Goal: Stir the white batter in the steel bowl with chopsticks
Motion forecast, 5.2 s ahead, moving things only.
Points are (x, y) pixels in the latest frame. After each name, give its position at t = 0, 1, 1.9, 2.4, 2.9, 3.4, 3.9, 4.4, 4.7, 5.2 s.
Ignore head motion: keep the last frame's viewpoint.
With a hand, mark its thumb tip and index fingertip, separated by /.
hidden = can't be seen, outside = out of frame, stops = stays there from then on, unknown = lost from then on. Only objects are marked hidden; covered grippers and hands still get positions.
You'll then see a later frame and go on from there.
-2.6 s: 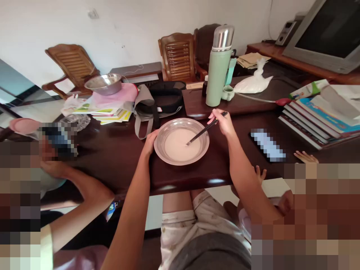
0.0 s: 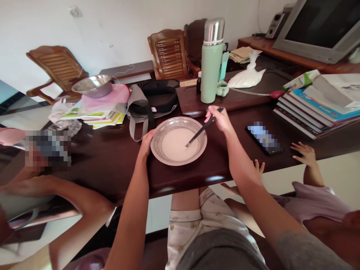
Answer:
pair of black chopsticks: (204, 127) (200, 126) (194, 131) (195, 127) (198, 131) (192, 132) (195, 127) (200, 130) (199, 127) (193, 132)
right hand: (207, 107)/(205, 117) (205, 108)/(203, 117) (199, 112)/(199, 121) (201, 111)/(199, 119) (201, 112)/(199, 121) (198, 114)/(197, 122) (200, 111)/(199, 119) (202, 109)/(201, 120) (202, 109)/(201, 119) (199, 113)/(197, 121)

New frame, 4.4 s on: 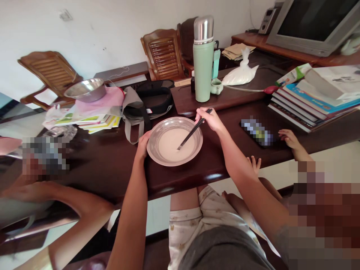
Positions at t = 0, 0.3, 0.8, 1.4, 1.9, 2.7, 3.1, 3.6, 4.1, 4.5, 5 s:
pair of black chopsticks: (195, 130) (193, 126) (188, 132) (195, 126) (187, 130) (186, 126) (185, 127) (189, 124) (187, 130) (186, 129) (190, 128)
left hand: (151, 133)/(156, 132) (151, 133)/(156, 132) (151, 133)/(156, 132) (151, 134)/(156, 131) (151, 132)/(156, 132) (211, 133)/(221, 126) (234, 124)/(240, 121) (236, 124)/(244, 121) stops

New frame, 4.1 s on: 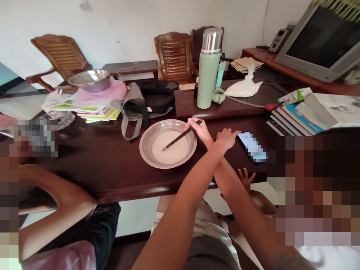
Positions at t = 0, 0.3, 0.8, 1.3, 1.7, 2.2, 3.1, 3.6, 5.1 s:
pair of black chopsticks: (182, 135) (182, 134) (186, 133) (185, 135) (183, 136) (180, 130) (193, 129) (186, 137) (181, 137)
left hand: (231, 137)/(240, 132) (232, 137)/(241, 133) (233, 138)/(240, 133) (192, 132)/(202, 123) (137, 123)/(144, 123) (146, 129)/(154, 129) (147, 129)/(154, 130) (147, 130)/(154, 130) (16, 143)/(34, 134)
right hand: (191, 118)/(189, 126) (192, 117)/(190, 125) (193, 116)/(191, 125) (191, 116)/(188, 123) (191, 120)/(192, 122) (192, 117)/(192, 124) (198, 113)/(196, 123) (193, 117)/(192, 126) (190, 120)/(188, 129)

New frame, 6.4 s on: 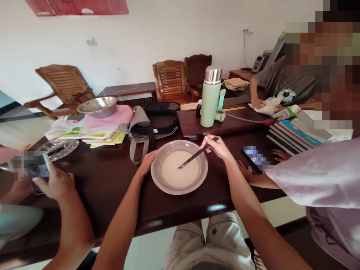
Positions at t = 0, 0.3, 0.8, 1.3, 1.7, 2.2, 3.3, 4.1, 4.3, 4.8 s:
left hand: (39, 177)/(61, 158) (35, 178)/(74, 166) (146, 153)/(156, 154) (47, 171)/(63, 159) (46, 174)/(62, 157) (44, 172)/(59, 160) (157, 153)/(163, 152) (42, 174)/(61, 157) (47, 173)/(63, 159) (46, 174)/(63, 158)

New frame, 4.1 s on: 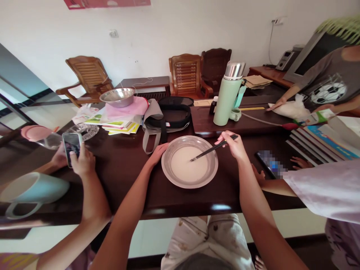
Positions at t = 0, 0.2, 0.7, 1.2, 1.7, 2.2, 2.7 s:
pair of black chopsticks: (214, 149) (209, 155) (206, 151) (210, 148) (209, 149) (203, 152) (212, 147)
right hand: (221, 133)/(218, 141) (217, 137)/(214, 145) (216, 136)/(212, 143) (219, 134)/(215, 140) (215, 139)/(210, 146) (214, 138)/(210, 146) (220, 134)/(216, 142)

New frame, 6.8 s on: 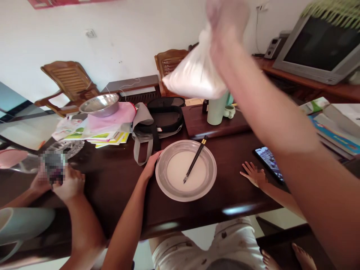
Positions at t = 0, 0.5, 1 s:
plastic bag of white powder: hidden (194, 109) (197, 116)

